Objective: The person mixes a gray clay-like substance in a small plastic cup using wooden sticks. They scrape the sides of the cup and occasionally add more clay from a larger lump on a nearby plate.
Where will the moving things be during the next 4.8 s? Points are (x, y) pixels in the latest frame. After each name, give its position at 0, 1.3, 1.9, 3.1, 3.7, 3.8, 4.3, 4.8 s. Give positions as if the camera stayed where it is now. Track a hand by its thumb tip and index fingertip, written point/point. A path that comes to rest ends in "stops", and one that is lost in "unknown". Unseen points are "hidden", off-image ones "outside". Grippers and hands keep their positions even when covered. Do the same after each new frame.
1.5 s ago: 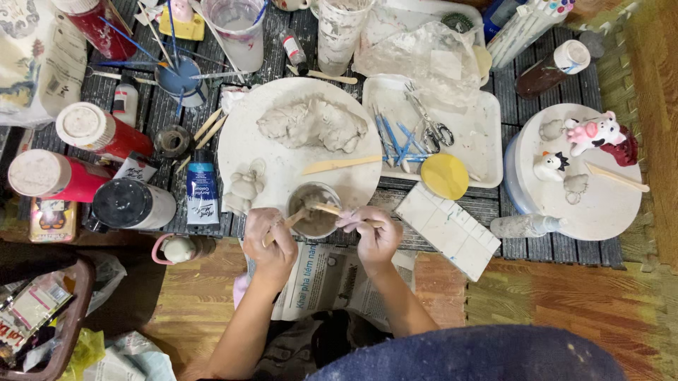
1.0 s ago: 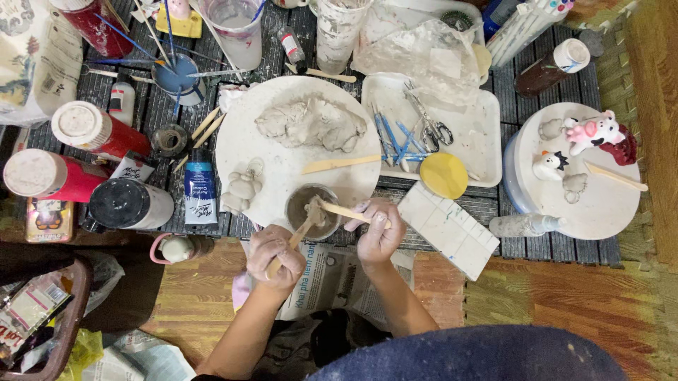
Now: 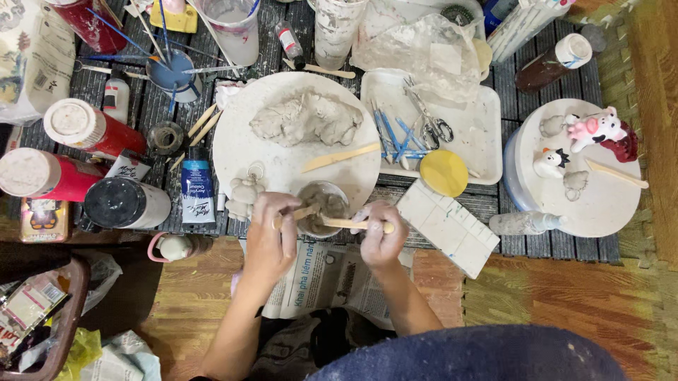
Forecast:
clay-smeared wooden sculpting stick: (297, 215) (293, 198) (298, 203) (305, 240) (274, 235) (270, 239) (290, 225) (282, 230)
pale wooden sculpting stick: (354, 224) (350, 208) (344, 214) (344, 208) (352, 218) (347, 216) (347, 225) (327, 219)
left hand: (288, 215)/(291, 203) (300, 190)/(294, 190) (304, 197)/(297, 194) (305, 266)/(304, 262) (276, 244)/(272, 238) (264, 252)/(264, 247) (299, 232)/(292, 230) (285, 256)/(277, 244)
right hand: (377, 216)/(367, 216) (371, 210)/(376, 208) (355, 213)/(359, 211) (363, 203)/(361, 196) (381, 213)/(377, 204) (373, 217)/(368, 208) (371, 224)/(362, 217) (360, 229)/(351, 226)

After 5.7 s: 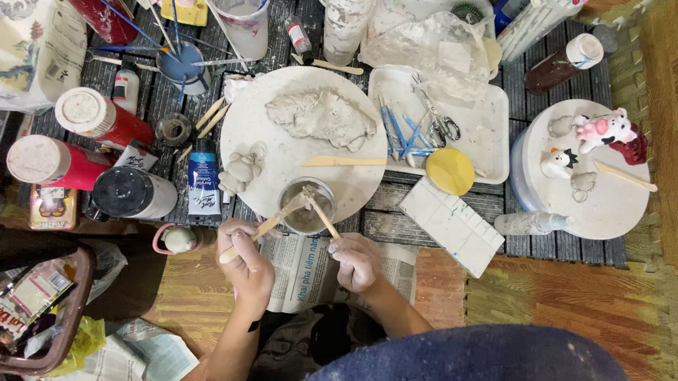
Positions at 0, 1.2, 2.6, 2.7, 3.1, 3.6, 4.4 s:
clay-smeared wooden sculpting stick: (265, 228) (259, 228) (257, 228) (257, 228) (262, 227) (305, 225) (281, 226)
pale wooden sculpting stick: (324, 219) (333, 218) (321, 223) (321, 223) (332, 217) (333, 224) (361, 224)
left hand: (239, 231)/(254, 230) (233, 233)/(248, 227) (220, 230)/(252, 228) (220, 230)/(252, 229) (224, 231)/(255, 230) (315, 263)/(306, 246) (250, 230)/(270, 231)
right hand: (341, 256)/(341, 252) (357, 251)/(355, 250) (338, 255)/(343, 261) (340, 254)/(344, 260) (353, 247)/(353, 249) (349, 258)/(347, 259) (387, 247)/(387, 241)

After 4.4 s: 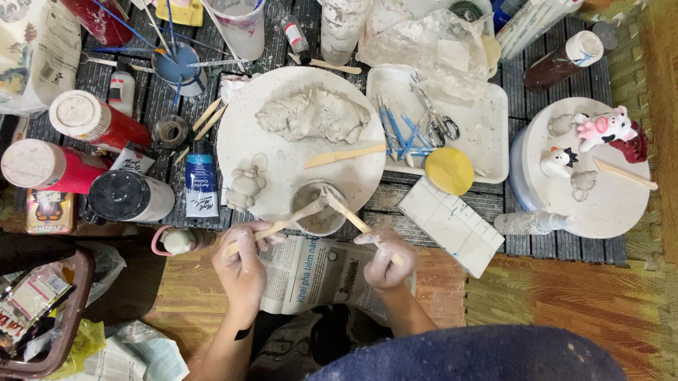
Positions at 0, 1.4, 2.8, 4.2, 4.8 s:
clay-smeared wooden sculpting stick: (278, 226) (298, 215) (302, 199) stops
pale wooden sculpting stick: (358, 223) (404, 215) (393, 203) (370, 204) (376, 196)
small plastic cup of gray clay: (319, 207) (319, 207) (319, 199) (328, 200) (333, 204)
left hand: (247, 230)/(267, 231) (286, 221)/(292, 218) (349, 231)/(301, 182) (353, 233)/(306, 176) (353, 234)/(320, 180)
right hand: (384, 246)/(385, 241) (448, 218)/(443, 208) (438, 207)/(429, 203) (398, 199)/(387, 202) (425, 202)/(407, 201)

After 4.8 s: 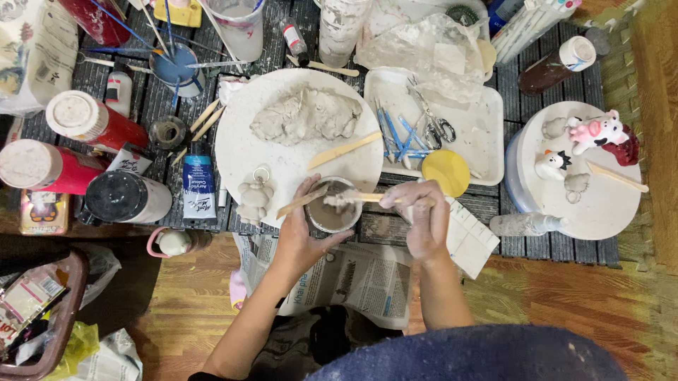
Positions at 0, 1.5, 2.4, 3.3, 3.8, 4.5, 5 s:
pale wooden sculpting stick: (373, 198) (398, 202) (416, 193) (396, 212) (359, 200) (367, 207) (368, 203)
right hand: (421, 203)/(403, 202) (457, 178)/(435, 190) (441, 195)/(441, 196) (428, 209)/(425, 208) (365, 194)/(366, 188) (385, 200)/(374, 200) (383, 199)/(374, 198)

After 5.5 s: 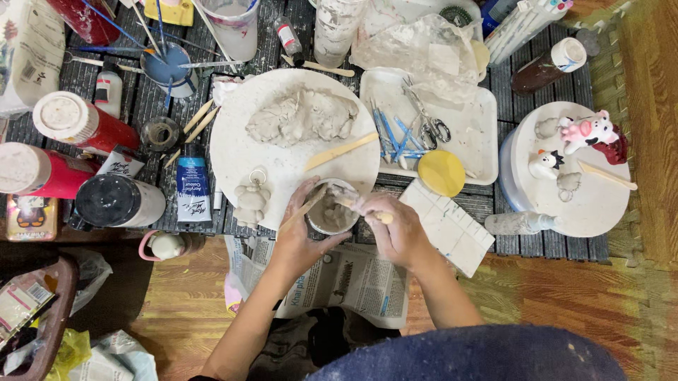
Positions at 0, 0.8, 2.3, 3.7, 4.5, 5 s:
pale wooden sculpting stick: (363, 210) (369, 196) (364, 198) (363, 178) stops
small clay-stained spray bottle: (520, 223) (520, 223) (520, 223) (426, 239) (360, 202) (357, 201)
left hand: (346, 237)/(320, 186) (345, 238)/(323, 189) (342, 240)/(311, 182) (307, 182)/(297, 156) (341, 231)/(291, 188) (357, 223)/(272, 166)
right hand: (372, 214)/(371, 208) (369, 187)/(362, 184) (364, 189)/(355, 195) (405, 246)/(409, 232) (364, 211)/(340, 193) (359, 214)/(333, 198)

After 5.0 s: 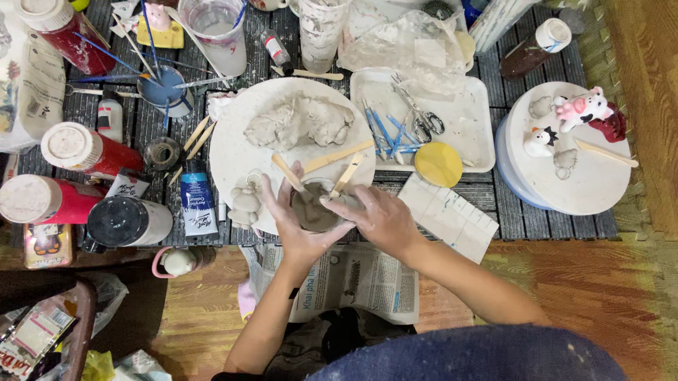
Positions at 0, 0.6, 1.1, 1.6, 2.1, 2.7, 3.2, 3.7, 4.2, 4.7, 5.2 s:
pale wooden sculpting stick: (347, 175) (347, 175) (347, 175) (347, 175) (347, 175) (347, 175) (347, 175) (347, 175) (347, 175) (355, 213) (344, 214)
small clay-stained spray bottle: (347, 202) (345, 203) (344, 203) (341, 202) (342, 203) (484, 218) (539, 210) (505, 193) (503, 198) stops
left hand: (351, 223)/(264, 176) (345, 229)/(262, 175) (344, 230)/(263, 173) (342, 230)/(264, 170) (341, 230)/(266, 172) (296, 244)/(299, 230) (306, 232)/(303, 222) (296, 220)/(301, 202) (302, 221)/(296, 213) (279, 212)/(291, 198) (284, 186)/(283, 162)
right hand: (353, 215)/(326, 201) (350, 214)/(322, 202) (349, 218)/(318, 202) (350, 219)/(317, 205) (348, 218)/(321, 204) (463, 212)/(506, 188) (522, 193)/(575, 189) (497, 185)/(557, 177) (386, 204)/(398, 185) (366, 211)/(362, 204) (363, 207)/(359, 202)

